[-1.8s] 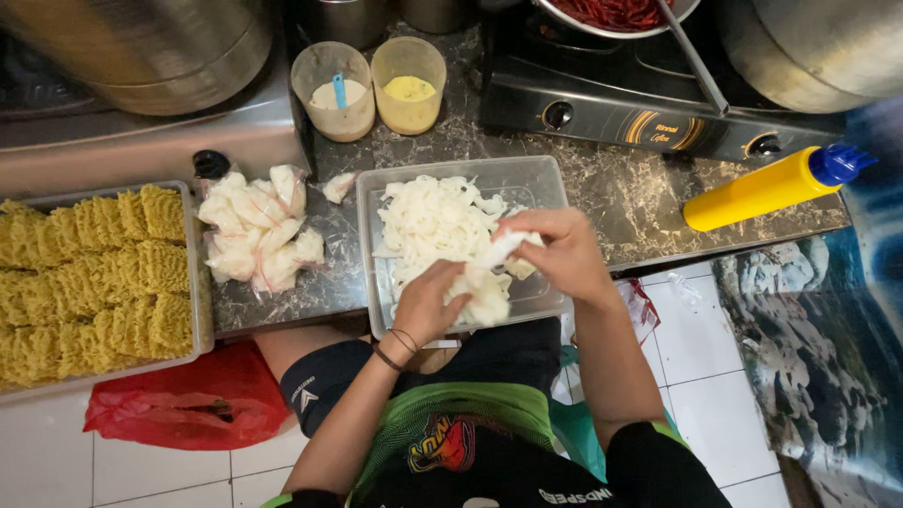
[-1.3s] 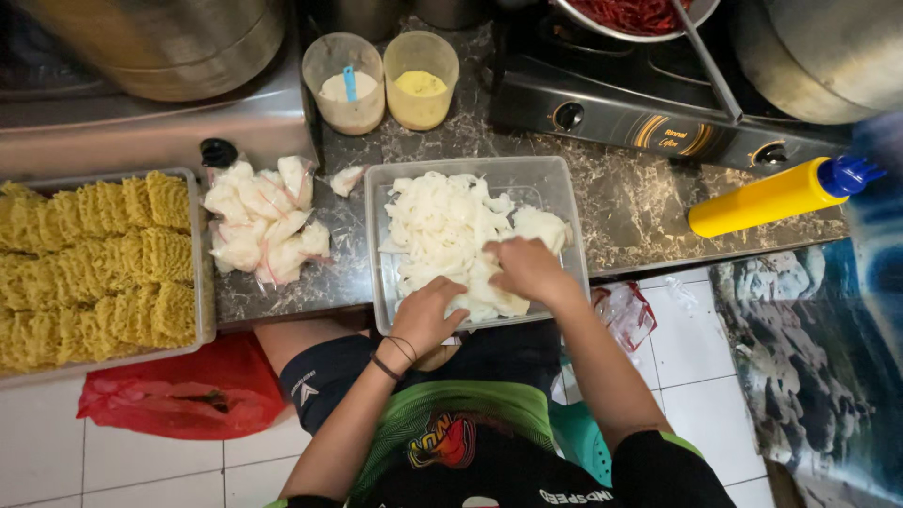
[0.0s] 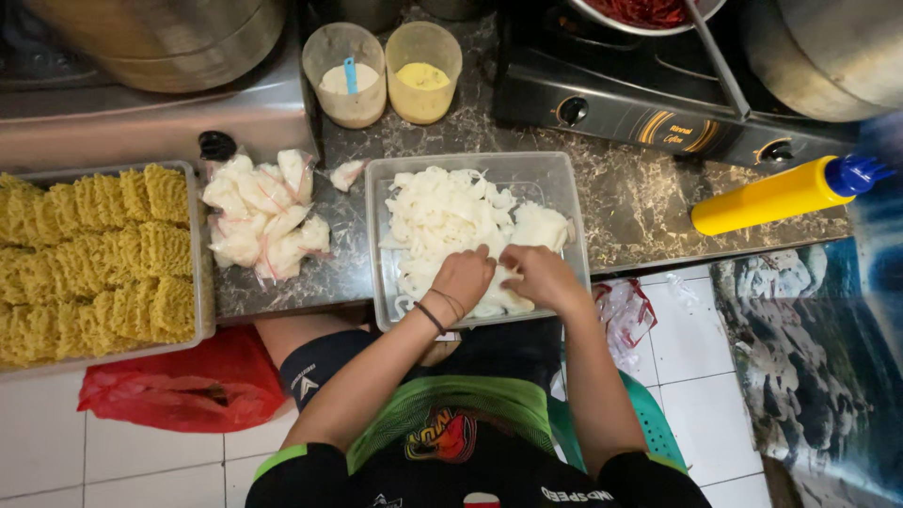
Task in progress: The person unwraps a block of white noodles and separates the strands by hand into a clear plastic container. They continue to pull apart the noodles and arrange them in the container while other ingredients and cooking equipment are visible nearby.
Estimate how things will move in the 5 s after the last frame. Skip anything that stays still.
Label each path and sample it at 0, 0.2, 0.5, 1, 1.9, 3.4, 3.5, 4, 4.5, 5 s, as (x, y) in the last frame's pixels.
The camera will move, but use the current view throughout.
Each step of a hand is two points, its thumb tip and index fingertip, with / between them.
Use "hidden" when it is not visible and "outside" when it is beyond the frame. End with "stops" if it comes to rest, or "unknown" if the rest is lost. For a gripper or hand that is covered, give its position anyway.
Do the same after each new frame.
loose white noodles: (451, 237) (449, 231) (470, 234) (473, 244) (463, 243) (467, 244) (471, 244) (447, 241) (461, 241) (452, 245)
left hand: (484, 272)/(485, 270) (489, 275)/(487, 275) (493, 252)/(493, 242) (471, 211)/(466, 204) (432, 190)/(432, 181) (475, 270)/(475, 256) (467, 262)/(467, 251) (416, 214)/(416, 214) (471, 254)/(460, 245) (418, 253)/(404, 233)
right hand: (502, 286)/(505, 262) (500, 297)/(506, 269) (500, 289)/(514, 277) (510, 251)/(506, 241) (492, 264)/(497, 259) (493, 263)/(483, 255) (488, 269)/(479, 244) (464, 260)/(470, 254) (478, 243)/(478, 240) (486, 232)/(492, 206)

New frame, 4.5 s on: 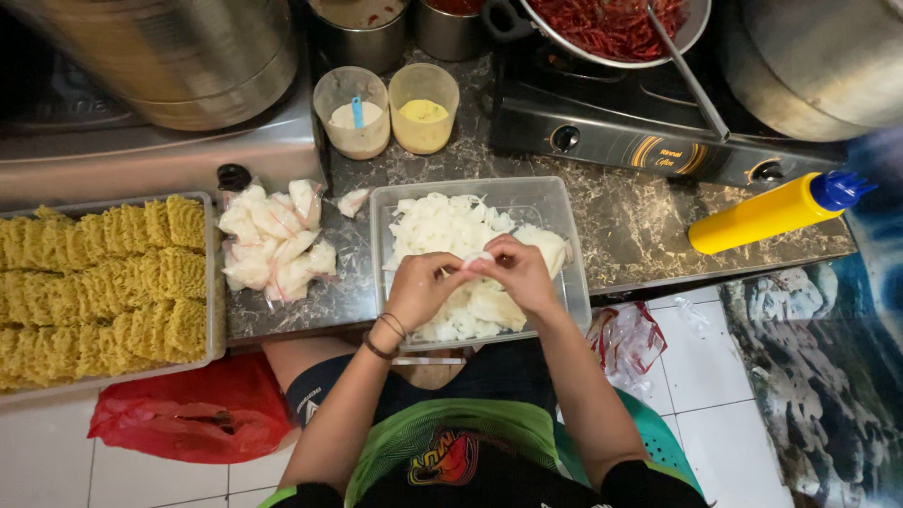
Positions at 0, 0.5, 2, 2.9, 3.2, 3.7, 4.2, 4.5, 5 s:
left hand: (471, 274)/(461, 266) (423, 276)/(410, 257) (439, 298)/(432, 282) (409, 256)/(411, 246) (432, 249)/(427, 240) (435, 177)/(430, 174) (486, 274)/(482, 264) (477, 274)/(474, 234) (458, 272)/(445, 265)
right hand: (478, 265)/(479, 262) (486, 254)/(491, 230) (452, 285)/(463, 291) (482, 293)/(482, 293) (474, 288)/(480, 253) (488, 289)/(488, 271) (498, 261)/(495, 263) (471, 274)/(465, 272) (489, 245)/(480, 255)

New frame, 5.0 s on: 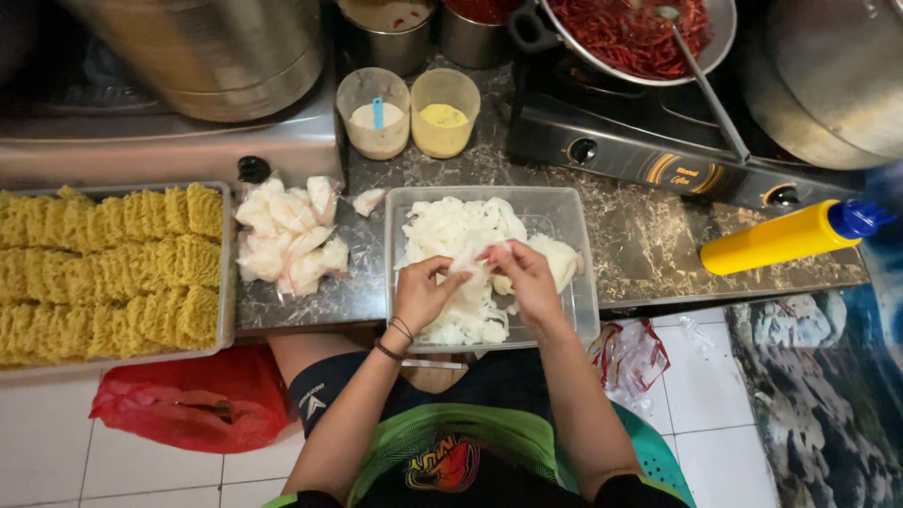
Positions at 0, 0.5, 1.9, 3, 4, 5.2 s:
left hand: (467, 276)/(454, 268) (452, 277)/(447, 271) (452, 276)/(457, 267) (477, 249)/(469, 244) (449, 269)/(439, 260) (446, 258)/(439, 255)
right hand: (499, 250)/(490, 260) (476, 261)/(491, 239) (460, 286)/(467, 267) (486, 274)/(490, 253) (504, 249)/(503, 224) (524, 242)/(533, 237)

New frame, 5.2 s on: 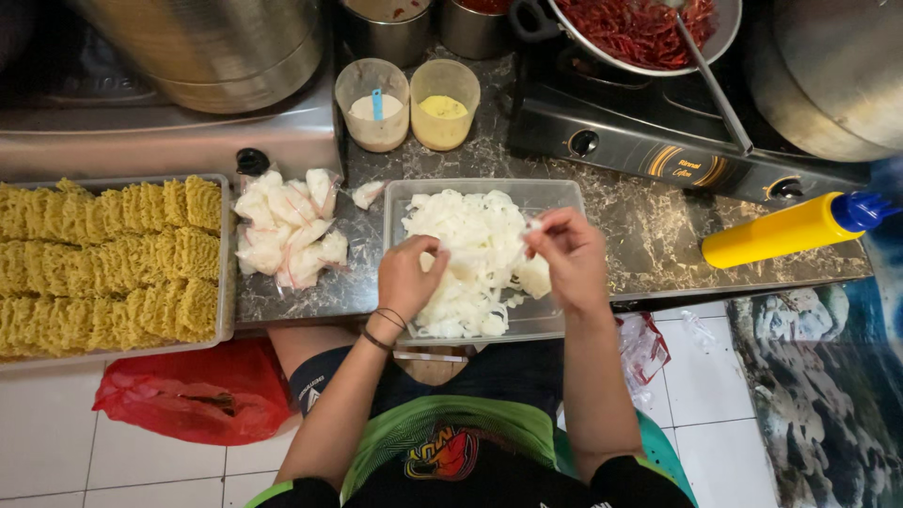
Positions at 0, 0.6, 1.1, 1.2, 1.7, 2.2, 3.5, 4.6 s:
block of white noodles: (533, 274) (533, 274) (533, 274) (533, 274) (533, 274) (533, 274) (546, 262) (507, 330)
left hand: (448, 251)/(440, 248) (436, 251)/(416, 235) (458, 276)/(451, 270) (456, 277)/(447, 270) (445, 263)/(446, 239) (428, 294)/(427, 290) (457, 303)/(453, 284) (474, 286)/(462, 272)
right hand: (527, 236)/(536, 231) (455, 269)/(460, 259) (490, 248)/(489, 239) (507, 231)/(508, 220) (480, 274)/(475, 268) (497, 262)/(496, 254) (540, 289)/(533, 268) (509, 248)/(505, 199)

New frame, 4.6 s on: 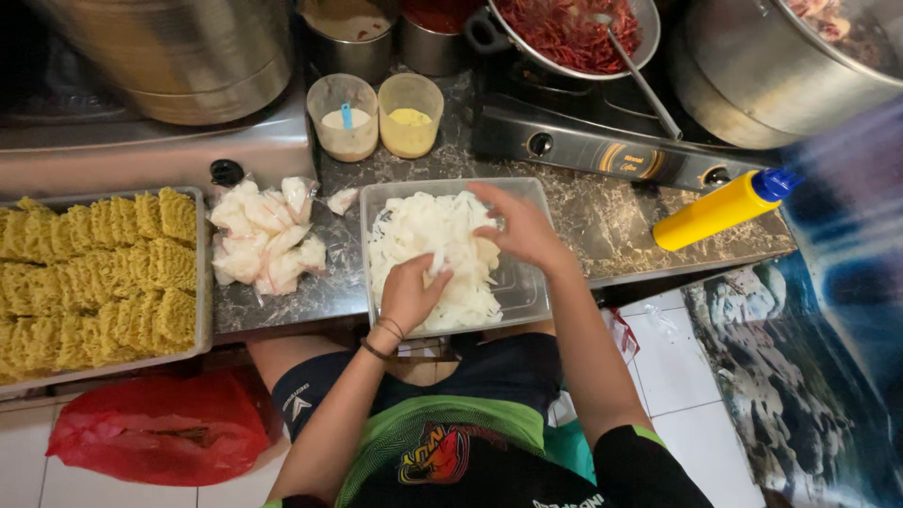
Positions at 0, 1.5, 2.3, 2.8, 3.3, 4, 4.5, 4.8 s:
loose white noodles: (440, 254) (457, 257) (463, 255) (456, 251) (468, 251) (455, 262) (450, 250) (457, 249)
left hand: (451, 272)/(439, 261) (468, 212)/(467, 200) (519, 149)/(517, 139) (517, 125)/(515, 115) (521, 163)/(523, 152) (452, 240)/(447, 214) (455, 258)/(449, 258) (461, 228)/(463, 220)
right hand: (481, 234)/(475, 190) (478, 278)/(473, 270) (455, 266)/(456, 255) (490, 270)/(497, 258) (477, 227)/(475, 207) (500, 258)/(495, 251) (464, 262)/(462, 252) (471, 259)/(472, 248)

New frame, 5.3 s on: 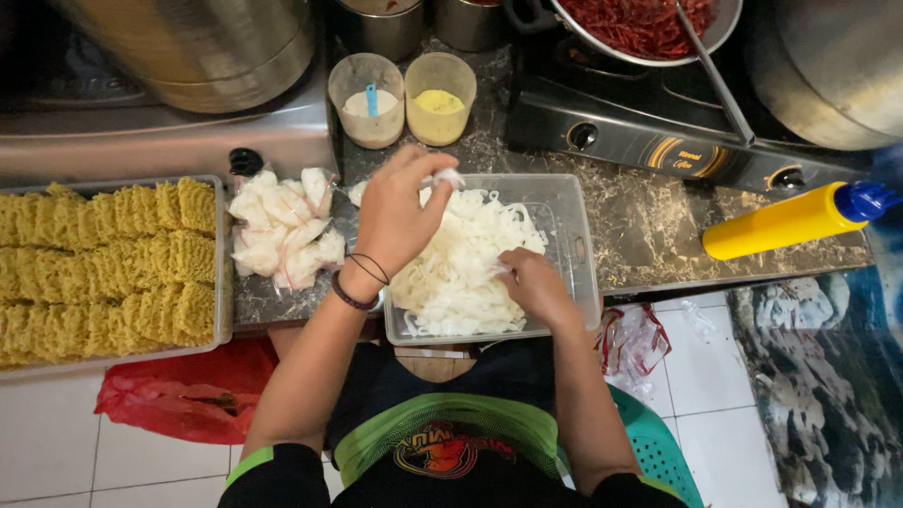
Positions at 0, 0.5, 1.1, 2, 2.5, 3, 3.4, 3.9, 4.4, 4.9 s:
left hand: (450, 185)/(455, 166) (444, 257)/(448, 257) (457, 246)/(455, 238) (447, 192)/(460, 176) (488, 288)/(481, 273) (457, 264)/(450, 260) (442, 244)/(436, 236) (465, 272)/(455, 261) (429, 255)/(420, 239) (452, 275)/(444, 261)
right hand: (499, 277)/(497, 259) (483, 284)/(477, 268) (539, 256)/(530, 236) (491, 296)/(483, 264) (506, 261)/(496, 248) (555, 223)/(548, 199) (485, 266)/(483, 225) (480, 252)/(480, 245) (535, 209)/(537, 188) (485, 276)/(485, 267)

